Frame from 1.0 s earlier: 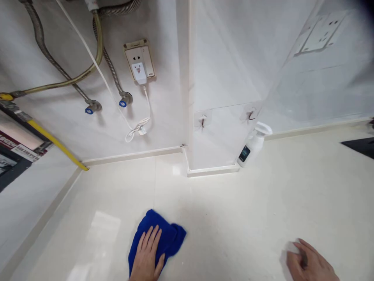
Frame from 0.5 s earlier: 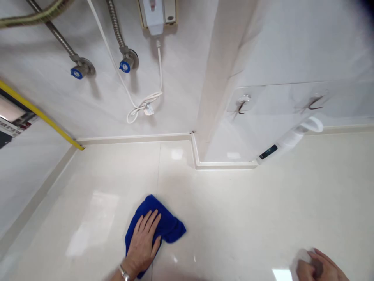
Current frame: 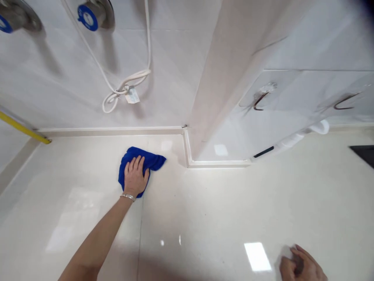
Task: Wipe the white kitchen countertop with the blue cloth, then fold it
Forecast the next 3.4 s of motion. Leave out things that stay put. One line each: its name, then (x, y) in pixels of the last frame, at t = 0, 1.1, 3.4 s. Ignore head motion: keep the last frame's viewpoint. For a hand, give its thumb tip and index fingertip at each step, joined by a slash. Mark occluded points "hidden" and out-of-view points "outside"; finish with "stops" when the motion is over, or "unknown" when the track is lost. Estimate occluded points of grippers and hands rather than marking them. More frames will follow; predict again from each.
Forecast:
blue cloth: (138, 165) (153, 190) (174, 205)
left hand: (147, 169)/(144, 157) (164, 193)/(158, 178) (176, 216)/(178, 201)

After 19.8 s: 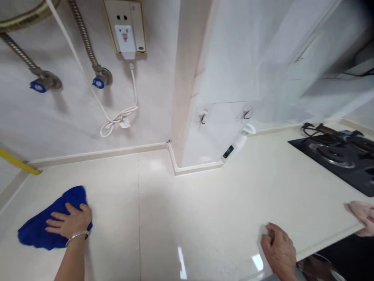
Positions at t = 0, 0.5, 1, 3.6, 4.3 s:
blue cloth: hidden (137, 175) (174, 205) (185, 205) (180, 230)
right hand: (267, 236)/(267, 227) (267, 234)/(265, 226) (268, 232)/(266, 224) (253, 232)/(247, 219) (249, 234)/(243, 222)

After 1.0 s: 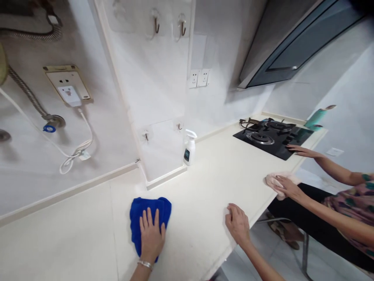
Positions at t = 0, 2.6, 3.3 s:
blue cloth: (150, 221) (159, 217) (156, 243)
left hand: (160, 223)/(158, 209) (168, 227)/(167, 214) (163, 251)/(165, 233)
right hand: (231, 215)/(228, 209) (219, 220)/(212, 210) (218, 223)/(211, 215)

